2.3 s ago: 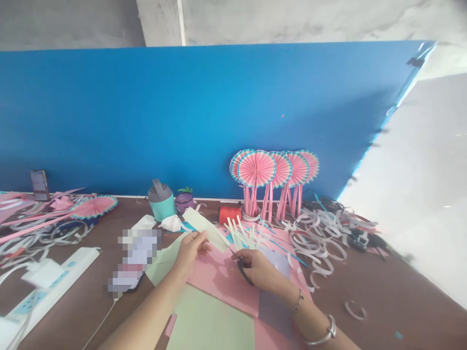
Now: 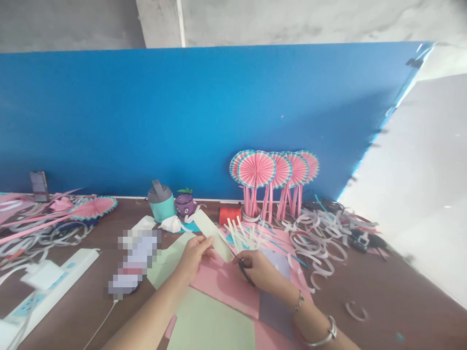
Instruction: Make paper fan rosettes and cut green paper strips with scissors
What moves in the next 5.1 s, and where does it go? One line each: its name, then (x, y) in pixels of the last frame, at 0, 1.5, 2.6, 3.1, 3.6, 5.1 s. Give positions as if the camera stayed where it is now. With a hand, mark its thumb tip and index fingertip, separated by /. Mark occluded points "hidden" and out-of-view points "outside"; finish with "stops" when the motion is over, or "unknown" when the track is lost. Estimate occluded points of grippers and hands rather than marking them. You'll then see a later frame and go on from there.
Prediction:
wide pale green paper piece: (213, 235) (218, 241) (218, 243) (220, 244) (221, 245) (224, 247)
left hand: (215, 238)/(211, 247) (218, 239)/(213, 251) (218, 240)/(211, 252) (221, 243)/(215, 256) (223, 245)/(217, 257) (229, 250)/(223, 263)
right hand: (242, 273)/(233, 268) (242, 273)/(238, 273) (236, 272)/(240, 275) (236, 275)/(238, 273) (234, 275)/(235, 272) (236, 271)/(236, 268)

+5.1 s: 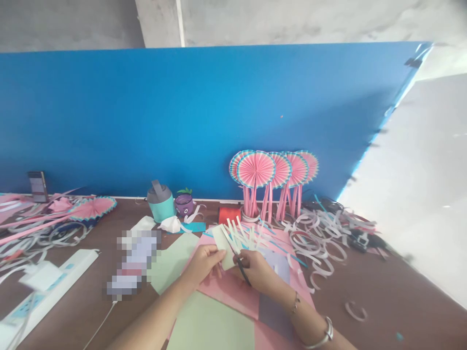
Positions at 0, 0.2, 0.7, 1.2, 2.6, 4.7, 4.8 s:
dark-handled scissors: (238, 260) (237, 258) (241, 256) (264, 235) hidden hidden hidden
wide pale green paper piece: (223, 247) (223, 247) (225, 247) (219, 243) (281, 235) stops
left hand: (228, 251)/(223, 264) (228, 251)/(223, 264) (230, 254)/(225, 266) (215, 236)/(210, 247) (241, 290)/(240, 297) (243, 299)/(240, 310) (242, 300)/(240, 309)
right hand: (236, 271)/(236, 268) (235, 272)/(236, 268) (235, 263)/(235, 262) (261, 237)/(263, 236) (241, 258)/(230, 241) (248, 257)/(238, 254) (248, 252)/(242, 254)

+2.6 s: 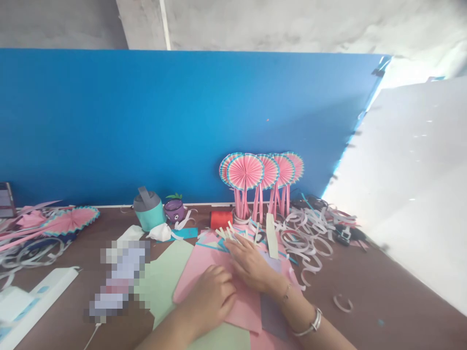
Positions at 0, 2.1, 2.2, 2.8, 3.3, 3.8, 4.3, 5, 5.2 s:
pink paper sheet with blue edge: (221, 283) (226, 294) (225, 295) (228, 298) stops
thin pale green paper strip: hidden hidden hidden (235, 244) (229, 242) (221, 250) (218, 249) (213, 258) (213, 258)
left hand: (235, 295)/(235, 302) (238, 304)/(236, 315) (237, 305)/(236, 315) (237, 306)/(236, 316) (227, 261)/(228, 248) (210, 241)/(208, 236) (207, 245)/(203, 253) (194, 257)/(193, 261) (194, 258)/(193, 262)
right hand: (235, 261)/(223, 245) (241, 259)/(231, 258) (241, 254)/(235, 257) (252, 241)/(252, 246) (248, 241)/(244, 246) (237, 255)/(240, 262) (237, 256)/(238, 263) (236, 260)/(231, 261) (237, 259)/(231, 259)

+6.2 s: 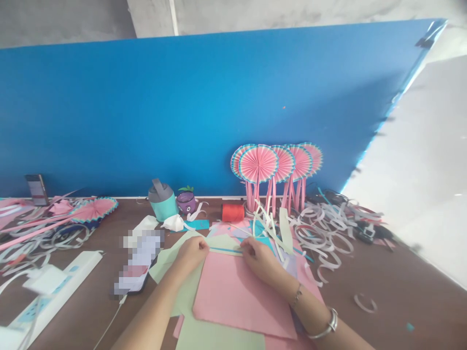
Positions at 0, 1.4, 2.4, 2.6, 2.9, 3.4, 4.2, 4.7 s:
pink paper sheet with blue edge: (240, 289) (240, 289) (240, 289) (240, 289) (240, 289) (242, 286) (232, 300) (232, 301)
left hand: (203, 250)/(205, 253) (203, 250)/(205, 253) (202, 250)/(204, 251) (201, 250)/(203, 252) (201, 244)/(204, 247) (242, 279)/(250, 274) (232, 275)/(242, 280) (229, 274)/(242, 281)
right hand: (249, 252)/(242, 250) (252, 257)/(242, 250) (253, 251)/(249, 248) (260, 253)/(256, 249) (261, 242)/(253, 241) (259, 235)/(254, 235) (257, 245)/(249, 245) (258, 250)/(247, 244)

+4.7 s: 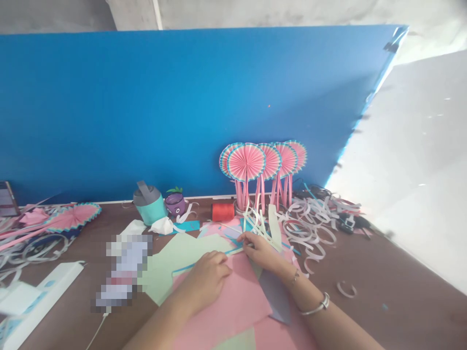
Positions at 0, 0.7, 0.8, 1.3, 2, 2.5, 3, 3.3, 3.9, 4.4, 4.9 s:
thin pale green paper strip: (211, 260) (211, 260) (211, 260) (211, 260) (211, 261) (211, 261) (211, 261) (211, 260) (210, 260) (203, 265) (203, 265)
left hand: (220, 274)/(233, 279) (219, 274)/(232, 278) (219, 274)/(232, 278) (218, 274)/(232, 278) (217, 277)/(230, 284) (217, 278)/(233, 280) (218, 276)/(232, 278) (217, 276)/(232, 279) (218, 273)/(230, 278) (221, 253)/(222, 259) (221, 253)/(223, 260)
right hand: (248, 247)/(238, 243) (249, 248)/(238, 242) (249, 248)/(238, 242) (249, 247)/(238, 241) (249, 248)/(238, 242) (250, 248)/(238, 241) (250, 249)/(238, 241) (251, 250)/(240, 242) (251, 249)/(242, 249) (244, 249)/(237, 251) (243, 249)/(237, 253)

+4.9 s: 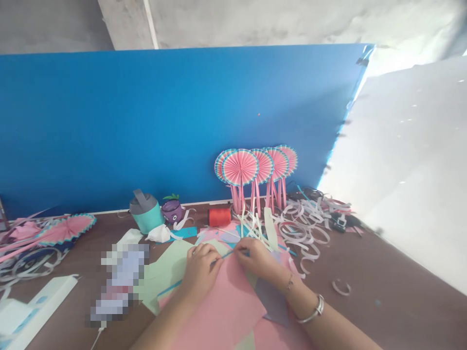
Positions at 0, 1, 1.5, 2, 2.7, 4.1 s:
pink paper sheet with blue edge: (215, 306) (218, 268) (228, 295) (227, 309) (220, 309) (225, 317)
thin pale green paper strip: (201, 271) (193, 272) (195, 301) (186, 329) (182, 337) hidden
left hand: (219, 259)/(221, 265) (192, 236)/(191, 241) (195, 236)/(199, 236) (213, 258)/(210, 256) (201, 262)/(205, 261) (205, 272)/(212, 275)
right hand: (241, 253)/(235, 258) (239, 242)/(239, 249) (247, 272)/(245, 276) (243, 280)/(231, 276) (267, 226)/(262, 223) (269, 232)/(271, 235)

